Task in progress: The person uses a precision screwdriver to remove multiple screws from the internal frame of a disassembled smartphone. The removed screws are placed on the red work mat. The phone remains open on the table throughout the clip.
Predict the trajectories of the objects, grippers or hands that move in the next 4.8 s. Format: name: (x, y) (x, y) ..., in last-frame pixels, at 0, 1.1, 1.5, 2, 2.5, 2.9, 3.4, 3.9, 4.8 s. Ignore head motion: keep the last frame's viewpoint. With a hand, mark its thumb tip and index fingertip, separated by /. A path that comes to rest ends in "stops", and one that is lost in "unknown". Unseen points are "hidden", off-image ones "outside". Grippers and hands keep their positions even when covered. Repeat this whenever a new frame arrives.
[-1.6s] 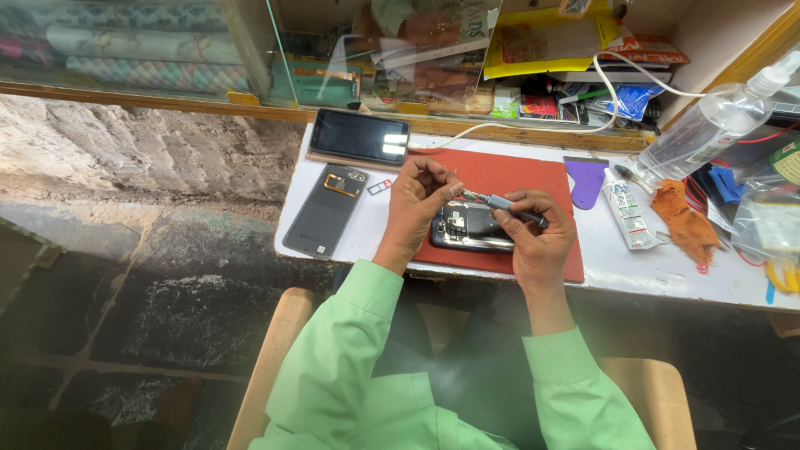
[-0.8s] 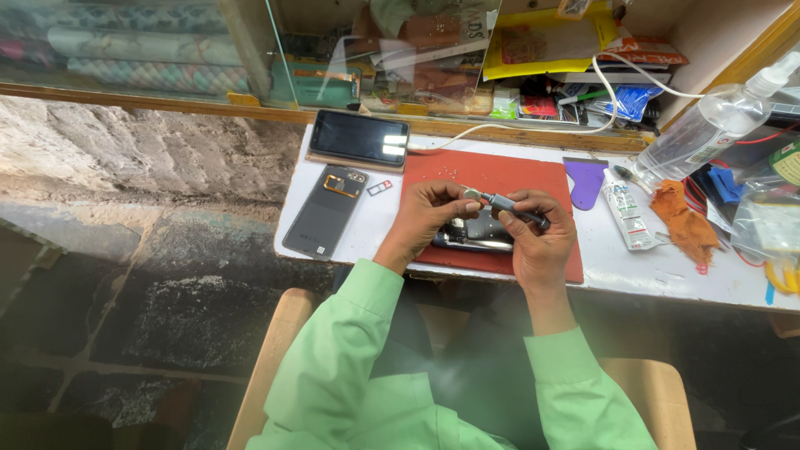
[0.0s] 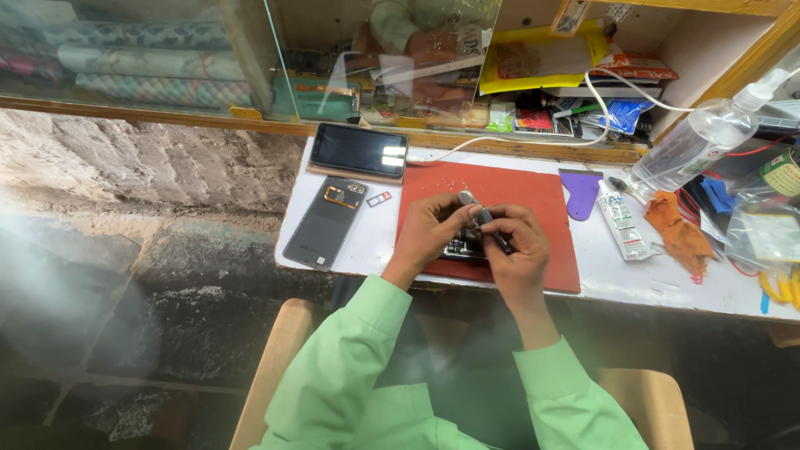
grey precision screwdriver: (485, 220) (495, 215) (518, 212) (589, 233) (571, 230) (569, 231) (563, 227) (554, 217) (550, 211)
left hand: (474, 207)/(475, 212) (484, 201)/(485, 196) (437, 203)/(434, 190) (448, 265)/(439, 200) (447, 267)/(438, 197) (448, 267)/(438, 196) (449, 267)/(438, 197) (448, 266)/(438, 200) (447, 260)/(436, 201)
right hand: (482, 233)/(487, 227) (489, 228)/(499, 217) (523, 226)/(531, 211) (582, 238)/(592, 220) (561, 237)/(568, 221) (560, 237)/(567, 221) (557, 234)/(565, 216) (540, 221)/(546, 204) (534, 219)/(535, 194)

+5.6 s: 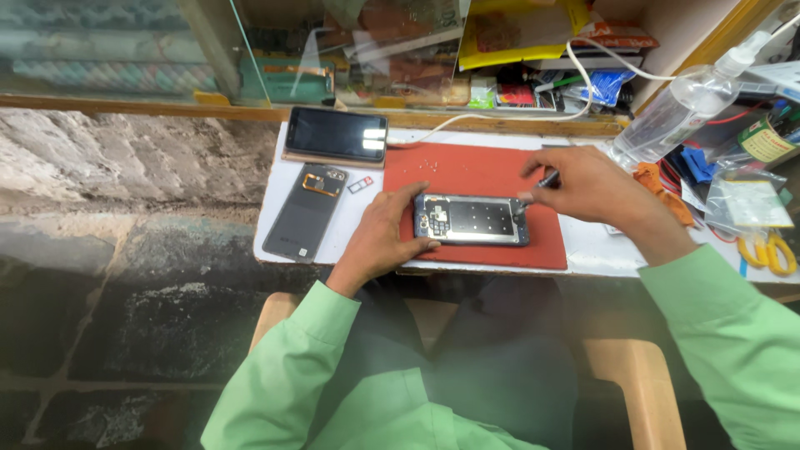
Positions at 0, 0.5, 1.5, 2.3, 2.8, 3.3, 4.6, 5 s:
grey precision screwdriver: (541, 186) (528, 189) (523, 196) (531, 193) (523, 199) (523, 198) (530, 192) (524, 200)
right hand: (526, 194)/(526, 180) (509, 186)/(527, 176) (517, 190)/(523, 182) stops

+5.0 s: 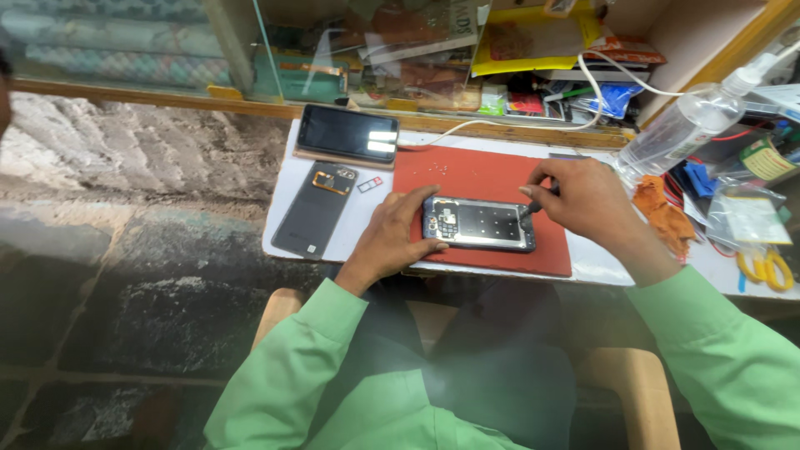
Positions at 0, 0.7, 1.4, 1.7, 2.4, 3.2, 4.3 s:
grey precision screwdriver: (536, 204) (538, 196) (543, 195) (587, 188) (577, 216) (575, 216) (473, 232)
left hand: (446, 251)/(435, 188) (445, 250)/(434, 188) (440, 238)/(427, 185) (418, 186)/(413, 173) (423, 172)/(412, 167) (427, 215)/(420, 209) (419, 209)/(403, 196)
right hand: (531, 198)/(534, 182) (525, 201)/(523, 180) (530, 203)/(530, 181) (589, 186)/(599, 172) (585, 215)/(595, 209) (583, 220)/(589, 210) (476, 240)/(482, 227)

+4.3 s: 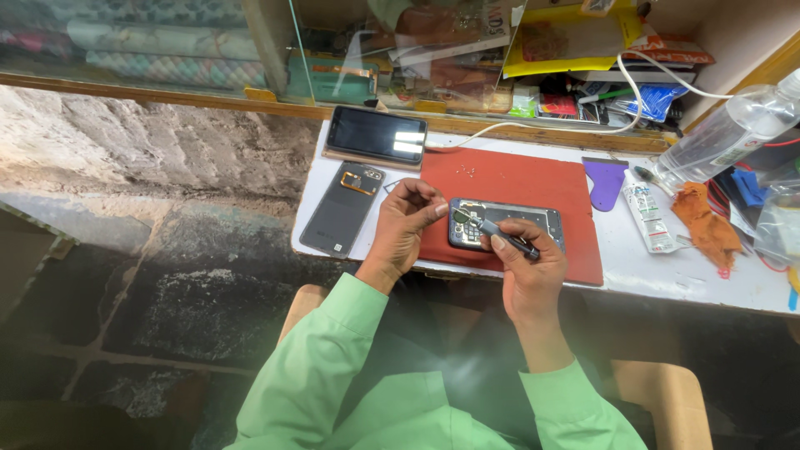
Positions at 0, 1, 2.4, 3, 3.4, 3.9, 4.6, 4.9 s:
grey precision screwdriver: (496, 233) (487, 238) (535, 241) (537, 227) (527, 221) (523, 219) (505, 205) (496, 197)
left hand: (442, 208)/(427, 194) (447, 214)/(432, 199) (461, 251)/(459, 190) (458, 252)/(456, 190) stops
right hand: (500, 241)/(506, 228) (483, 251)/(494, 243) (537, 249)/(548, 225) (536, 236)/(549, 216) (525, 229)/(536, 210) (523, 227)/(532, 207) (505, 218)/(504, 193) (489, 200)/(490, 181)

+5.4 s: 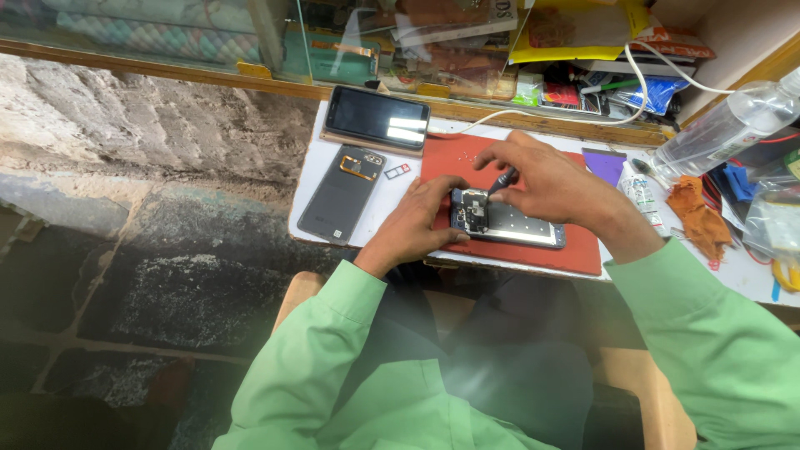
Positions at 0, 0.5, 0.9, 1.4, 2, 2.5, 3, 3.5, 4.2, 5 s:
grey precision screwdriver: (500, 185) (502, 184) (500, 191) (504, 184) (503, 183) (506, 183) (499, 190) (503, 182) (503, 186) (575, 198)
left hand: (464, 243)/(463, 187) (466, 242)/(462, 182) (466, 244)/(463, 186) (465, 243)/(462, 185) (465, 242)/(463, 184) (465, 244)/(462, 185) (464, 243)/(460, 184) (464, 243)/(461, 184) (464, 244)/(462, 186) (463, 156)/(458, 155)
right hand: (490, 196)/(484, 169) (488, 196)/(486, 166) (490, 188)/(496, 171) (491, 187)/(492, 171) (493, 199)/(482, 170) (489, 189)/(493, 170) (489, 184)/(495, 171) (489, 192)/(482, 171) (494, 186)/(496, 173) (581, 203)/(592, 190)

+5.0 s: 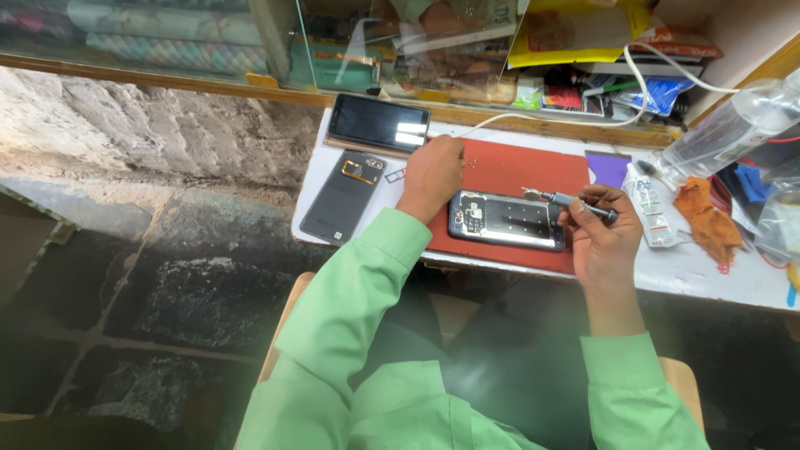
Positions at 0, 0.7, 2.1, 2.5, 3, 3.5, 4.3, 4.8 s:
grey precision screwdriver: (571, 202) (541, 197) (526, 198) (527, 198) (519, 198) (509, 201) (516, 197) (545, 187)
left hand: (461, 162)/(456, 162) (460, 174)/(445, 170) (476, 177)/(462, 156) (490, 186)/(490, 184) (487, 185)/(491, 186) (487, 182)/(487, 188) (485, 177)/(493, 174) (466, 248)/(459, 179)
right hand: (578, 208)/(588, 194) (542, 209)/(556, 200) (530, 206)/(538, 198) (529, 207)/(539, 199) (518, 210)/(525, 201) (502, 215)/(512, 201) (517, 209)/(522, 192) (545, 192)/(556, 171)

